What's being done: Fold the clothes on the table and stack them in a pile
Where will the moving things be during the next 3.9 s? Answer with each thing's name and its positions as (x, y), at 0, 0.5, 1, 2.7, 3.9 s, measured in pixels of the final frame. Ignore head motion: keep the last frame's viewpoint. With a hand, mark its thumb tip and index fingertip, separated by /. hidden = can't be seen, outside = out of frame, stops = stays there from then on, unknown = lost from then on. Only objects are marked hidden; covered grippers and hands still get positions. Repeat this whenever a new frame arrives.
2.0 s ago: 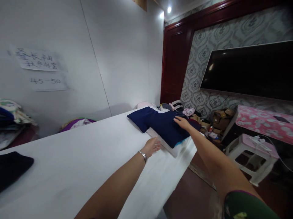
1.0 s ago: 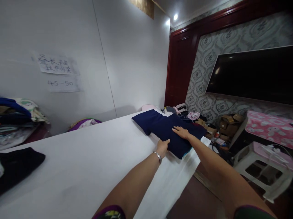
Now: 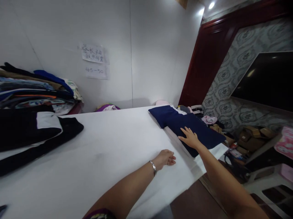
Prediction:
white hoodie with black sleeves: (25, 145) (25, 145) hidden (84, 173) (105, 165)
left hand: (175, 153)/(173, 155) (134, 147)/(133, 149) (7, 151)/(9, 138) (162, 146)/(162, 142) (149, 154)/(149, 151)
right hand: (179, 136)/(180, 129) (179, 143)/(180, 135) (145, 167)/(144, 157) (157, 146)/(153, 144) (152, 144)/(151, 144)

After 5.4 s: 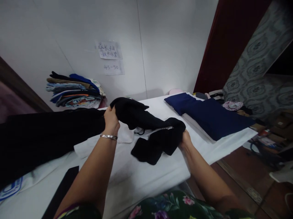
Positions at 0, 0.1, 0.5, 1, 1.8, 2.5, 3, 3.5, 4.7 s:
white hoodie with black sleeves: (133, 140) (133, 140) (133, 144) (134, 149) (133, 150) (134, 151) (133, 136) (124, 136) (131, 139)
left hand: (117, 104)/(117, 105) (119, 108)/(118, 109) (134, 123)/(132, 115) (137, 136)/(140, 132) (128, 139)/(130, 139) (125, 157)/(133, 156) (124, 123)/(126, 126) (116, 126)/(115, 123) (142, 163)/(143, 149)

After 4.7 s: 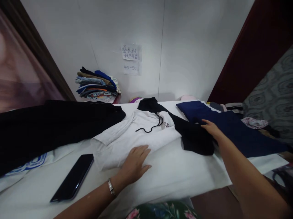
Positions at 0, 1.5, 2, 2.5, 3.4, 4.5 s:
white hoodie with black sleeves: (140, 138) (147, 148) (145, 154) (148, 152) (141, 144) (158, 147)
left hand: (148, 165)/(151, 151) (119, 134)/(120, 131) (108, 145)/(107, 141) (134, 118)/(127, 117) (119, 116)/(114, 112) (213, 187)/(213, 175)
right hand: (202, 125)/(201, 119) (175, 140)/(174, 134) (185, 147)/(179, 142) (168, 117)/(171, 115) (166, 115)/(167, 111) (187, 117)/(185, 113)

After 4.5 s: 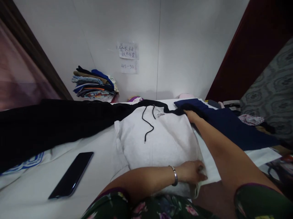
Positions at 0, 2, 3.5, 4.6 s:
white hoodie with black sleeves: (156, 145) (147, 155) (144, 143) (150, 143)
right hand: (184, 115)/(183, 111) (199, 157)/(198, 147) unknown

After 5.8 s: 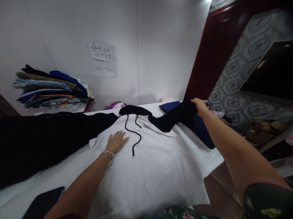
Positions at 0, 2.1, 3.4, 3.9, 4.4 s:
white hoodie with black sleeves: (144, 161) (138, 157) (139, 161) (140, 158) (143, 156)
left hand: (128, 137)/(126, 133) (116, 124)/(114, 119) unknown
right hand: (190, 101)/(189, 102) (146, 114)/(150, 110) (184, 147)/(183, 140) (192, 139)/(192, 132) (195, 124)/(194, 123)

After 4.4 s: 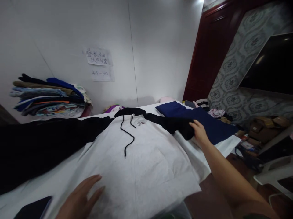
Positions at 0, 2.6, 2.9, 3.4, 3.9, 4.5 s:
white hoodie with black sleeves: (135, 161) (127, 169) (127, 167) (126, 165) (128, 171) (127, 175)
right hand: (189, 124)/(188, 123) (148, 144)/(146, 136) (144, 128)/(144, 122) (135, 130)/(136, 125) (151, 124)/(147, 126) (152, 139)/(153, 130)

